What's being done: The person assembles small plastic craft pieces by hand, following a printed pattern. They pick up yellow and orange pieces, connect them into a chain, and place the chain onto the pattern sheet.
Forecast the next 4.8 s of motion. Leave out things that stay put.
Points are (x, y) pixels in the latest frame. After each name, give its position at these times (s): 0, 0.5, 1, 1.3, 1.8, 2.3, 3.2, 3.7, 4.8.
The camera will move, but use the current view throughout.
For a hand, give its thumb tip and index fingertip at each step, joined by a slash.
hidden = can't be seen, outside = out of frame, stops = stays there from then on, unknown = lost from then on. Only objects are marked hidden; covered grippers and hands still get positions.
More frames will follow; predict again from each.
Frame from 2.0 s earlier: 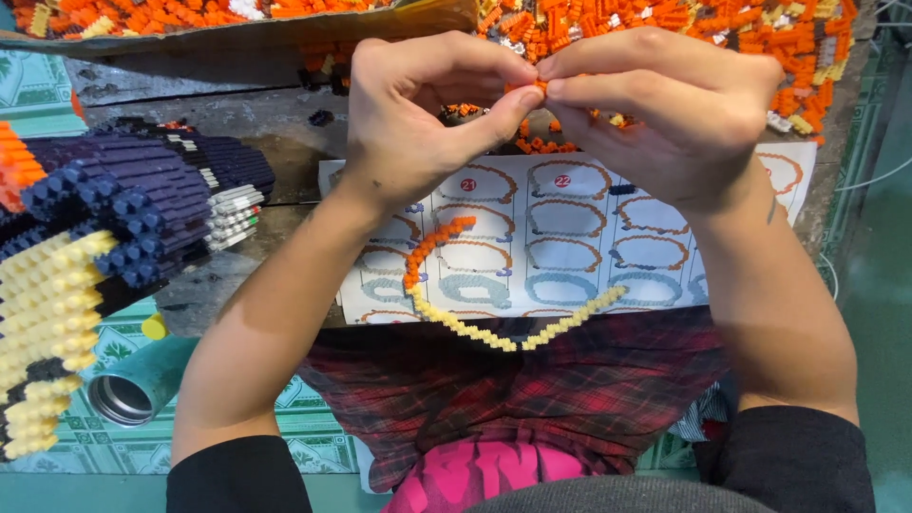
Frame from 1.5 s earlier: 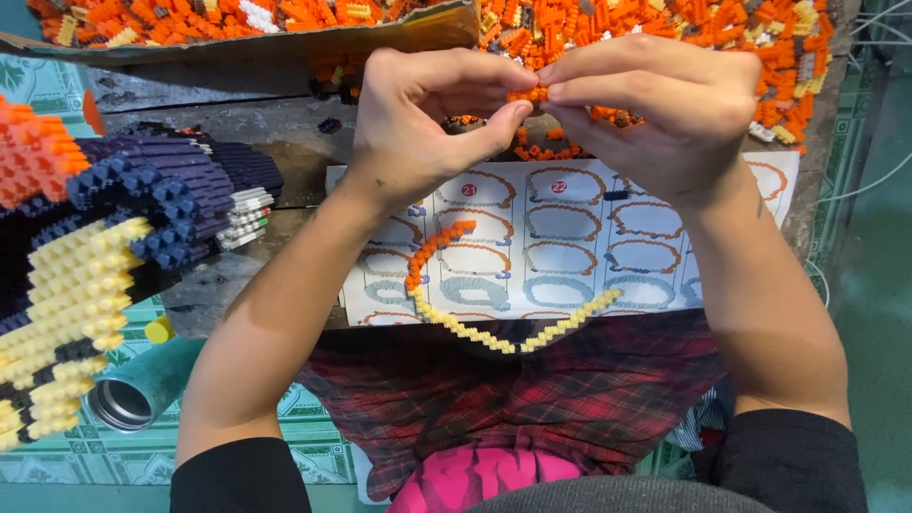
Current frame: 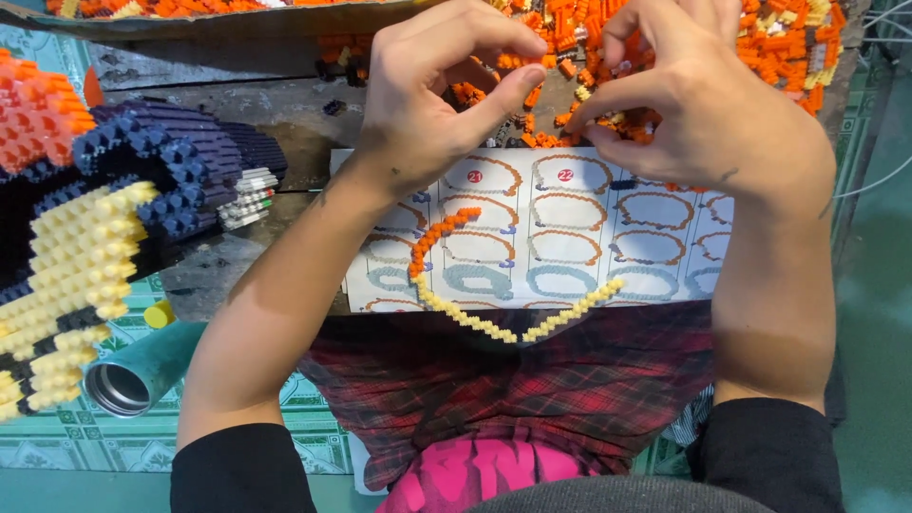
straight orange block strip: (526, 61) (528, 59) (530, 61) (528, 61) (534, 65) (535, 65) (509, 26) (525, 50) (521, 63)
left hand: (537, 73)/(540, 53) (536, 75)/(542, 45) (538, 79)/(545, 49) (539, 80)/(538, 54) (543, 89)/(555, 48) (542, 87)/(553, 48) (515, 48)/(518, 6) (533, 66)/(530, 42) (545, 83)/(528, 53)
right hand: (606, 138)/(597, 121) (597, 124)/(603, 106) (595, 116)/(596, 104) (604, 45)/(602, 9) (569, 59)/(589, 64) (561, 73)/(579, 77) (625, 4)/outside (565, 40)/(562, 22) (554, 66)/(576, 49)

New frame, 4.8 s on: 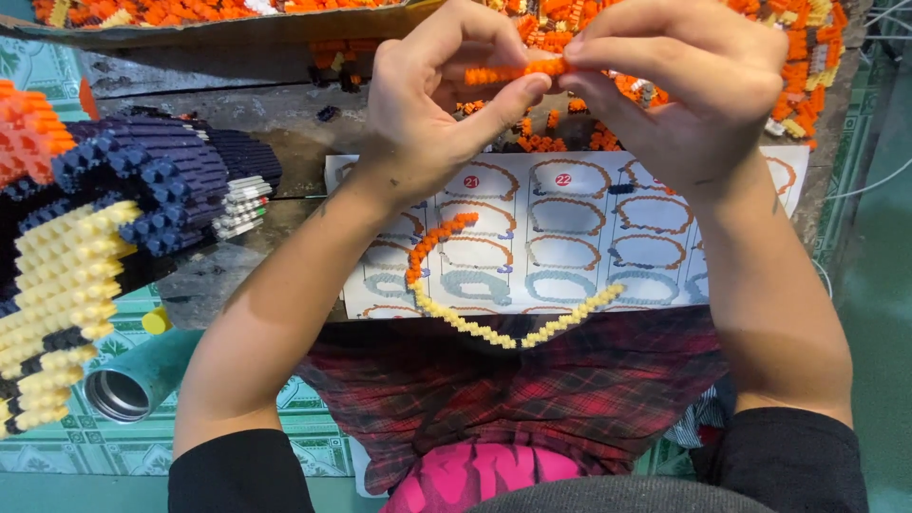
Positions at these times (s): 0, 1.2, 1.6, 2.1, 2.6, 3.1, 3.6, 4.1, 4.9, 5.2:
straight orange block strip: (516, 71) (513, 76) (514, 84) (506, 51) (515, 72) (502, 49) (506, 66) stops
small orange block: hidden hidden hidden hidden hidden (587, 48) (580, 66) stops
left hand: (540, 90)/(522, 61) (541, 92)/(526, 62) (542, 91)/(533, 69) (529, 69)/(511, 25) (550, 92)/(539, 58) (534, 79)/(525, 36) (538, 84)/(522, 56) stops
right hand: (549, 73)/(571, 56) (557, 75)/(566, 64) (553, 76)/(560, 64) (551, 131)/(556, 120) (554, 158)/(548, 127) (571, 47)/(602, 52) (565, 71)/(595, 74) (561, 73)/(591, 70) (567, 70)/(598, 72) (566, 67)/(591, 68)

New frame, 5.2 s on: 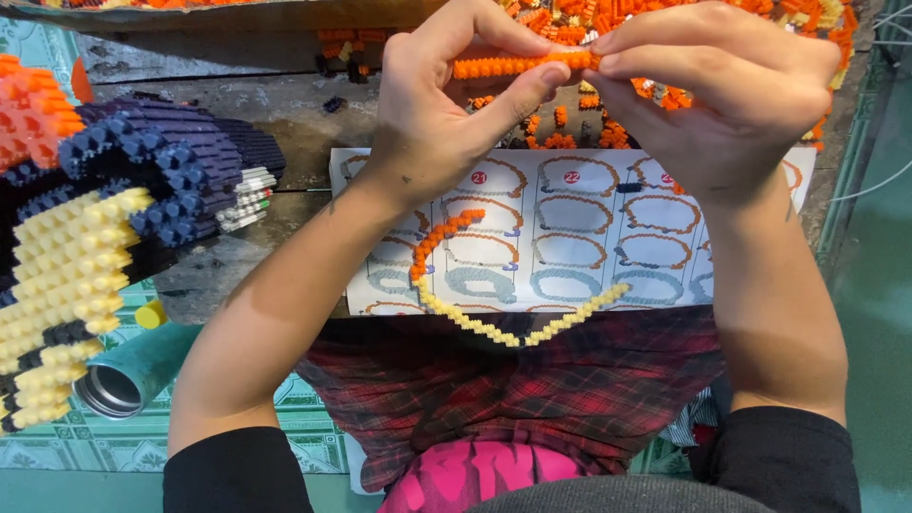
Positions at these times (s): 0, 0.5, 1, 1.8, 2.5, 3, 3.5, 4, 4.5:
yellow and orange block chain: (459, 316) (459, 316) (459, 316) (459, 316) (460, 339) (456, 340) (452, 340) stops
straight orange block strip: (522, 64) (522, 72) (512, 73) hidden hidden (549, 206) (512, 246) (501, 238) (520, 229)
left hand: (558, 81)/(542, 51) (557, 87)/(544, 52) (555, 87)/(538, 48) (518, 93)/(533, 74) (477, 245)/(468, 232) (461, 246)/(464, 236) stops
right hand: (578, 65)/(605, 67) (582, 61)/(599, 71) (583, 64)/(590, 76) (600, 31)/(598, 19) unknown

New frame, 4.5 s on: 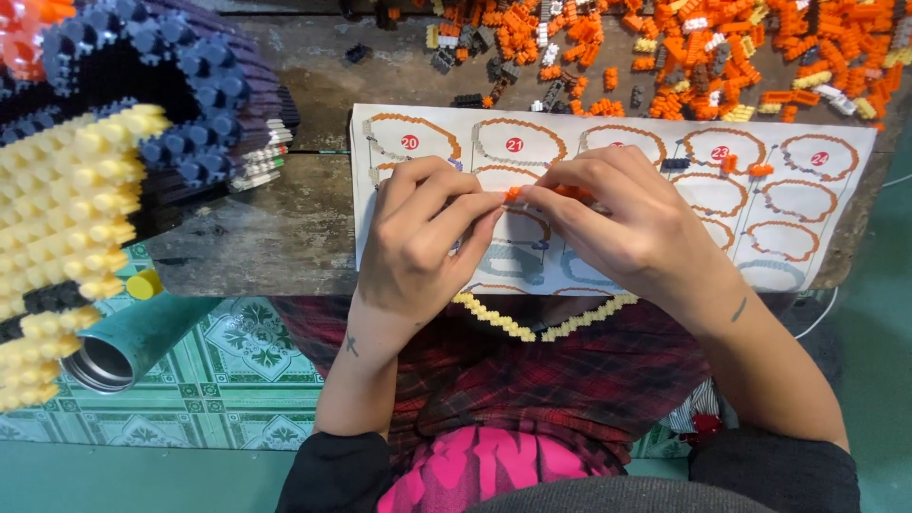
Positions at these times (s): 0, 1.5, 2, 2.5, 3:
yellow and orange block chain: (477, 309) (490, 310) (496, 314) (501, 299) (512, 299)
straight orange block strip: (561, 191) (588, 191) (548, 171) (549, 151) (554, 157)
left hand: (492, 207)/(496, 197) (488, 217)/(504, 200) (461, 234)/(502, 207) (479, 221)/(494, 207) (471, 201)/(484, 183)
right hand: (539, 206)/(528, 188) (610, 326)/(617, 283) (628, 288)/(633, 266) (629, 263)/(625, 239) (596, 259)/(575, 204)

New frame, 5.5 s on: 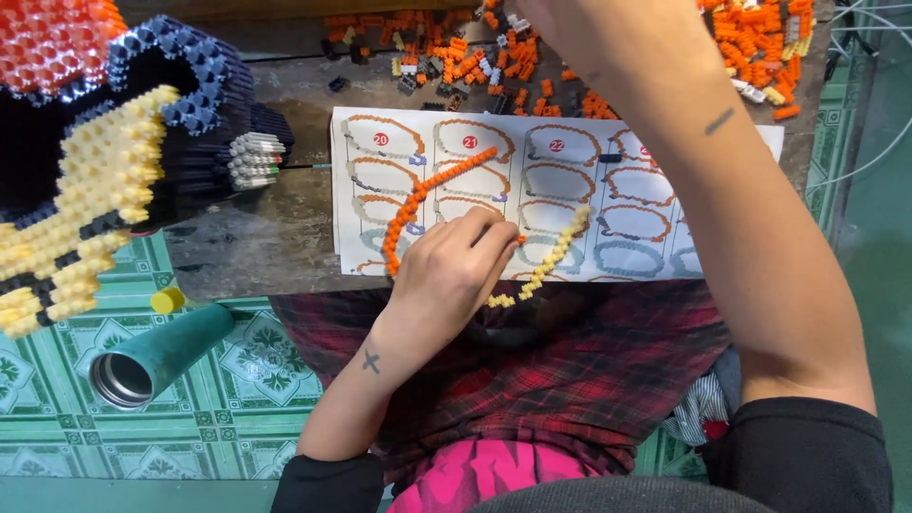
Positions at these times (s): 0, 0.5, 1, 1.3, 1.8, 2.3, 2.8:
yellow and orange block chain: (395, 265) (395, 265) (444, 292) (444, 288) (441, 291) (427, 297) (423, 289)
straight orange block strip: (459, 170) (459, 170) (448, 163) (454, 164) (471, 169) (480, 192) (476, 186)
small orange block: (520, 239) (519, 244) (544, 237) stops
small orange block: hidden hidden (628, 209) (638, 208) (638, 208) (544, 216) (532, 214)
left hand: (513, 235)/(514, 229) (510, 249)/(510, 235) (445, 205)/(448, 168) (430, 216)/(452, 167) (446, 218)/(465, 180) (448, 239)/(468, 205) (455, 233)/(467, 208)
right hand: (559, 11)/(574, 18) (621, 208)/(618, 191) (653, 228)/(648, 208) (573, 262)/(564, 242) (573, 283)/(564, 273) (550, 234)/(550, 221) (551, 237)/(536, 210)

